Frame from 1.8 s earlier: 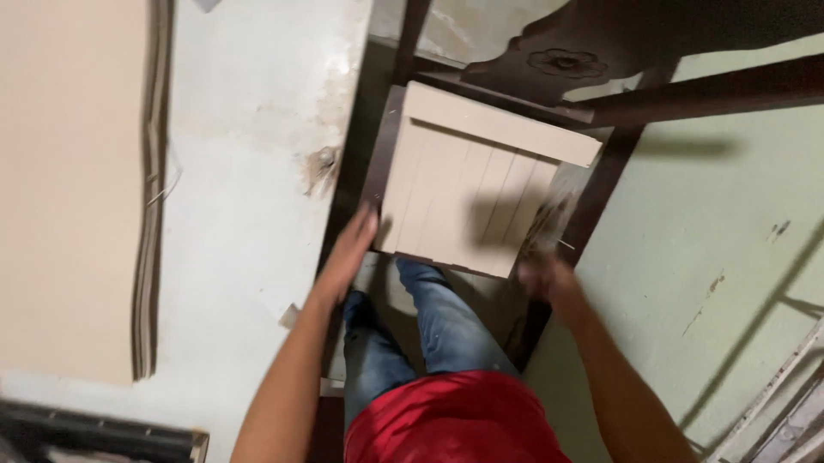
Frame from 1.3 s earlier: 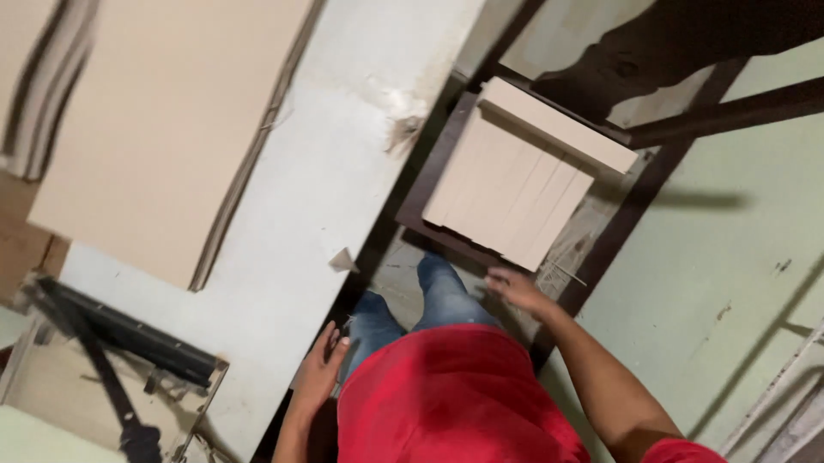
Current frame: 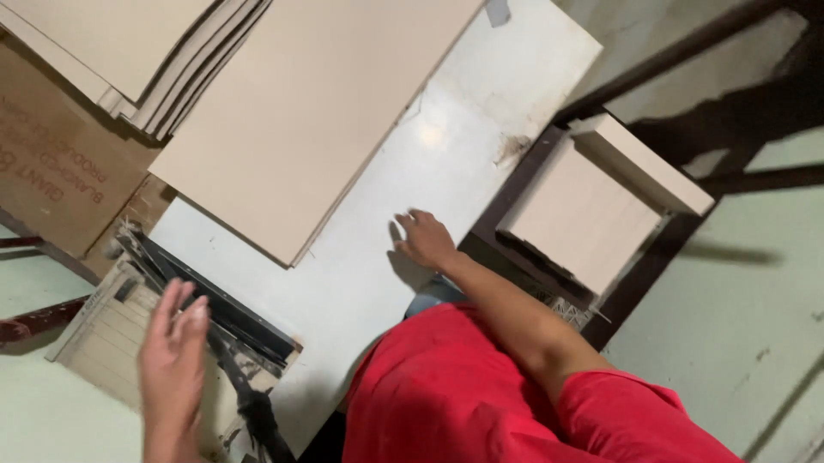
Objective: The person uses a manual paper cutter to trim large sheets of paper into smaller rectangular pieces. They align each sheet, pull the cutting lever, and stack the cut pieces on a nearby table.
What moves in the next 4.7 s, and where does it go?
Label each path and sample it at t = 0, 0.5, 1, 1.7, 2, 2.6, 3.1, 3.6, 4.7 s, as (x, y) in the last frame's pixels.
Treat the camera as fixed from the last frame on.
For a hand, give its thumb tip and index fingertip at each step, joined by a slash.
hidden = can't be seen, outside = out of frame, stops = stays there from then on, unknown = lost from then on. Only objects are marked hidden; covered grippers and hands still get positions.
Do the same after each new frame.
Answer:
large beige card sheet: (322, 96) (370, 64) (357, 55) (343, 40) (345, 41) (322, 50) (357, 131) (317, 180) (250, 219)
paper cutter lever with black handle: (232, 367) (232, 367) (232, 367) (232, 367) (232, 367) (202, 358) (249, 353) stops
left hand: (203, 313)/(184, 285) (290, 234)/(271, 246) (270, 232)/(277, 245) (271, 228)/(277, 240) (279, 226)/(282, 234) (181, 331)/(190, 318) (227, 431)/(230, 423) (269, 421)/(270, 418) (242, 334)/(196, 305)
right hand: (400, 247)/(399, 218) (381, 254)/(372, 208) (357, 211)/(354, 198) (344, 171)/(346, 187) (345, 173)/(348, 187) (353, 179)/(364, 192) (357, 257)/(374, 252) (323, 300)/(329, 302) (302, 302)/(309, 310)

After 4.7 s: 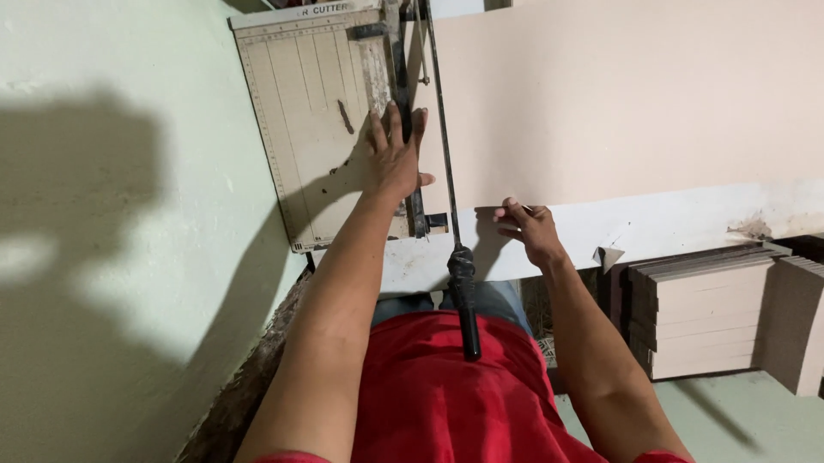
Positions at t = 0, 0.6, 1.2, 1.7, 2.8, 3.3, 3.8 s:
large beige card sheet: (631, 100) (647, 96) (662, 100) (656, 99) (640, 104) (666, 103) (689, 108)
paper cutter lever with black handle: (453, 206) (450, 199) (456, 204) (456, 198) (456, 198) (443, 178) (452, 201)
beige card strip: hidden hidden (424, 134) (358, 138) (300, 139) stops
beige card strip: hidden hidden hidden hidden hidden (425, 121) (414, 134)
left hand: (431, 178)/(420, 112) (420, 182)/(412, 115) (423, 177)/(433, 129) (393, 213)/(394, 214) (425, 194)/(419, 133) (424, 196)/(420, 131) (411, 215)/(413, 204)
right hand: (507, 199)/(500, 209) (429, 307)/(468, 240) (462, 296)/(477, 241) (448, 203)/(447, 182) (501, 208)/(498, 230) (447, 279)/(461, 238) (561, 188)/(567, 208)

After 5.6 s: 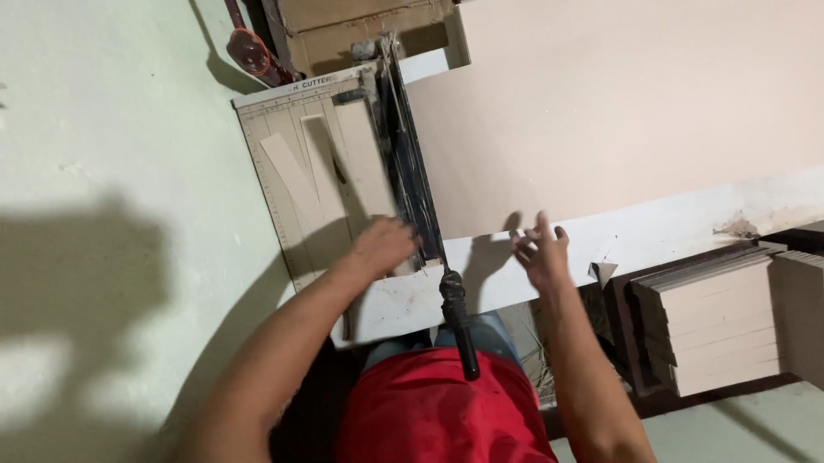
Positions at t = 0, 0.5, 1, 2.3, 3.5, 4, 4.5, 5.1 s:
large beige card sheet: (624, 129) (625, 144) (606, 130) (630, 130) (592, 129) (605, 133) (614, 134) (586, 132)
paper cutter lever with black handle: (438, 231) (438, 231) (438, 231) (438, 231) (438, 231) (431, 212) (438, 228) (438, 228)
beige card strip: hidden hidden hidden (398, 165) (315, 181) (315, 181) hidden hidden
beige card strip: hidden hidden hidden hidden hidden (405, 162) (334, 171) (310, 178)
left hand: (401, 248)/(407, 251) (404, 203)/(397, 177) (418, 226)/(400, 168) (403, 205)/(401, 212) (415, 222)/(400, 167) (415, 224)/(404, 168) (377, 248)/(376, 251) (426, 226)/(401, 167)
right hand: (538, 215)/(554, 226) (522, 233)/(523, 248) (491, 223)/(487, 250) (520, 220)/(532, 226) (469, 263)/(465, 241) (437, 315)/(457, 269) (539, 212)/(542, 225) (483, 238)/(483, 247)

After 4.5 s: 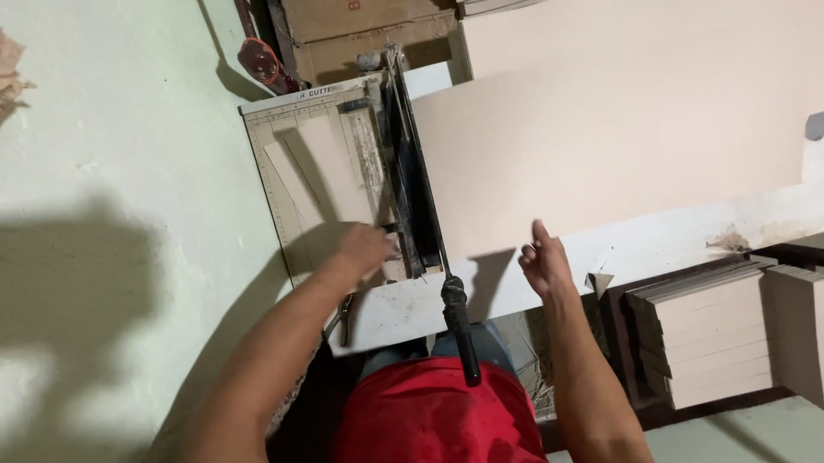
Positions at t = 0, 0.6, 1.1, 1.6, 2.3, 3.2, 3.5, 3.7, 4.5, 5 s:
large beige card sheet: (612, 148) (586, 145) (594, 145) (603, 150) (575, 145) (585, 150) (590, 151) (593, 157) (570, 153) (582, 154)
paper cutter lever with black handle: (438, 235) (438, 235) (433, 211) (440, 238) (440, 238) (437, 233) (438, 237) (438, 237) (433, 223) (438, 239)
beige card strip: (339, 177) (315, 184) (315, 184) hidden hidden hidden hidden hidden hidden hidden
beige card strip: hidden hidden (409, 172) (368, 180) (308, 184) (308, 184) (308, 184) hidden hidden hidden
beige card strip: hidden hidden hidden hidden hidden (414, 177) (396, 180) (314, 188) (306, 185) hidden
left hand: (379, 255)/(377, 257) (427, 234)/(404, 176) (418, 235)/(405, 177) (410, 251)/(406, 258) (420, 231)/(398, 187) (424, 228)/(419, 181) (418, 258)/(414, 260) (368, 257)/(371, 252) (417, 238)/(402, 183) (412, 229)/(411, 221)
right hand: (539, 222)/(542, 235) (484, 246)/(483, 256) (447, 311)/(451, 271) (536, 223)/(534, 236) (440, 278)/(461, 243) (435, 319)/(458, 273) (527, 234)/(533, 243) (542, 229)/(542, 245) (434, 320)/(453, 273) (475, 277)/(475, 270)

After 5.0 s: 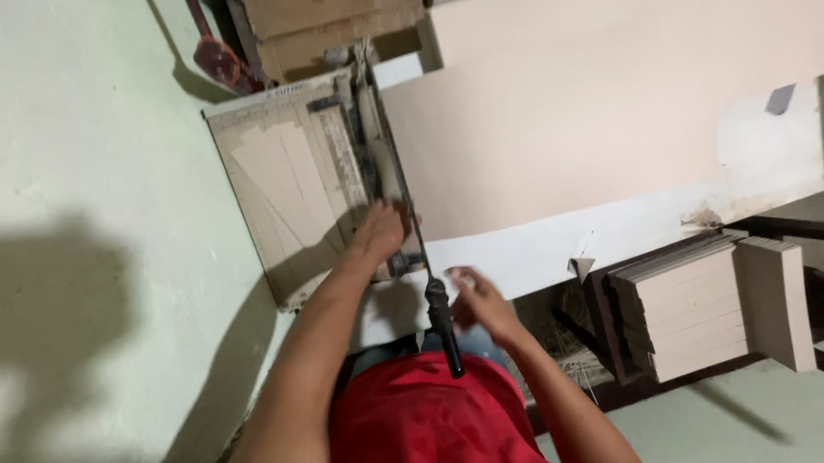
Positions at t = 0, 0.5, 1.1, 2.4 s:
large beige card sheet: (558, 141) (540, 158) (532, 146) (522, 146)
paper cutter lever with black handle: (420, 235) (420, 235) (413, 219) (420, 234)
beige card strip: (389, 174) (298, 184) stops
left hand: (393, 226)/(392, 219) (364, 229)/(361, 217) (398, 230)/(380, 178) (405, 227)/(385, 175)
right hand: (458, 272)/(459, 264) (490, 237)/(495, 246) (417, 320)/(436, 269) (492, 222)/(488, 233)

